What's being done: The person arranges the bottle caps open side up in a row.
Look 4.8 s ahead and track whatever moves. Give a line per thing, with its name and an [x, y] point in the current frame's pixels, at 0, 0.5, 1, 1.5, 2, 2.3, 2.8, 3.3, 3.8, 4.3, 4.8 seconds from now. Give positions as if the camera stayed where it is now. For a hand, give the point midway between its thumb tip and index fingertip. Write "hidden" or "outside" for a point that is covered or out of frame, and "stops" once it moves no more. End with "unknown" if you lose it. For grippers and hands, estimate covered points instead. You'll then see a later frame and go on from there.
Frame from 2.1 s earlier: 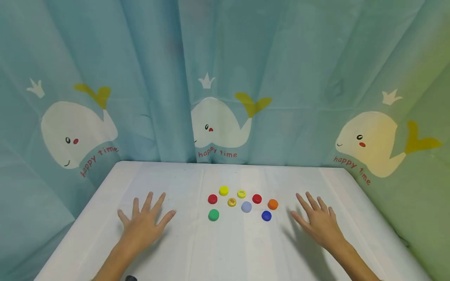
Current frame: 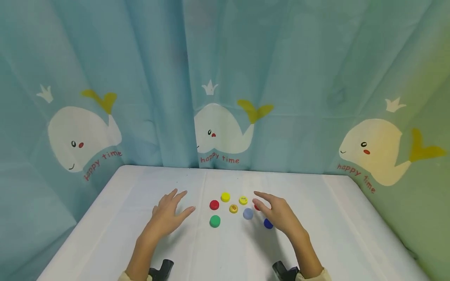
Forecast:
left hand: [190, 202] [201, 211] [210, 219] [212, 221] [212, 220] [212, 220] [216, 222] [220, 224] [224, 228] [221, 219] [221, 220]
right hand: [253, 199] [238, 208] [224, 219] [218, 225] [215, 228] [215, 226] [217, 224] [221, 223] [220, 227] [220, 224] [220, 221]

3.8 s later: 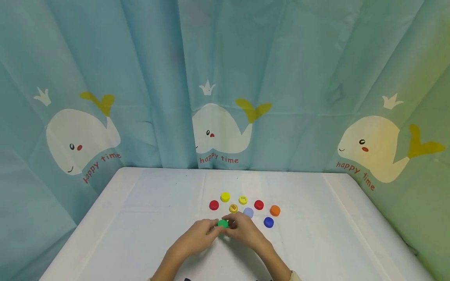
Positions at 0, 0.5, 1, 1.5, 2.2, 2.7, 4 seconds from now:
green bottle cap: [223, 224] [224, 221] [223, 219] [222, 218] [221, 216] [221, 218] [212, 236]
left hand: [224, 227] [221, 219] [221, 220] [220, 221] [219, 218] [218, 218] [214, 238]
right hand: [220, 227] [220, 224] [220, 221] [220, 222] [220, 218] [220, 222] [217, 241]

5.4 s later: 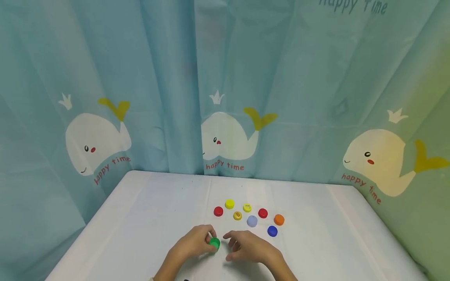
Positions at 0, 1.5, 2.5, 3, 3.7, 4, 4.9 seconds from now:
left hand: [216, 246] [217, 239] [225, 228] [224, 226] [244, 227] [244, 229] [238, 221]
right hand: [225, 252] [231, 241] [254, 221] [254, 223] [253, 224] [251, 224] [245, 222]

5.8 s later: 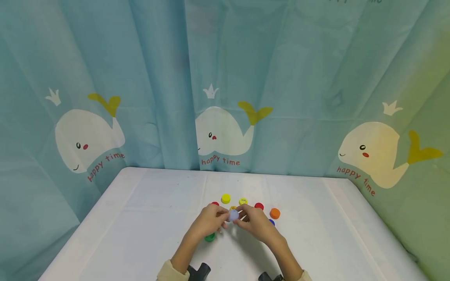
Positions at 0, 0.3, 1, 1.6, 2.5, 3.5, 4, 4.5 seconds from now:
pale blue bottle cap: [233, 215] [233, 214] [229, 215] [229, 216] [225, 225] [221, 237] stops
left hand: [230, 217] [231, 218] [229, 216] [228, 217] [223, 225] [219, 226] [212, 212] [209, 207]
right hand: [234, 219] [232, 218] [232, 215] [232, 219] [227, 230] [223, 236] [229, 228] [229, 221]

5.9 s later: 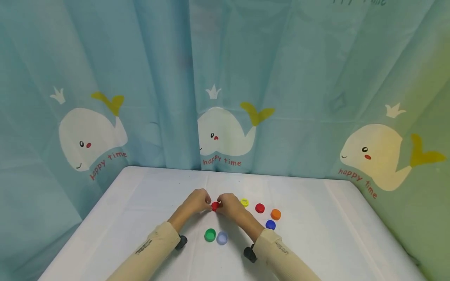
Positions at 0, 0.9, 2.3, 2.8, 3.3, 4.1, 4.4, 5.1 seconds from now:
red bottle cap: [215, 206] [219, 201] [235, 197] [238, 204] [237, 216] [234, 233] stops
left hand: [211, 207] [218, 204] [233, 198] [236, 203] [236, 216] [232, 234] [233, 238] [231, 227]
right hand: [216, 208] [219, 205] [238, 201] [241, 209] [240, 222] [239, 238] [237, 241] [238, 237]

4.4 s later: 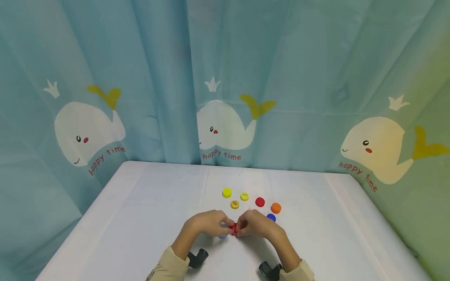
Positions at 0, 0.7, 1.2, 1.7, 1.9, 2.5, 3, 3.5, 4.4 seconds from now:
left hand: [233, 232] [231, 222] [230, 216] [221, 205] [220, 201] [222, 195] [223, 195] [225, 193] [231, 193]
right hand: [238, 236] [239, 232] [241, 216] [236, 204] [236, 200] [231, 193] [227, 196] [227, 195] [231, 196]

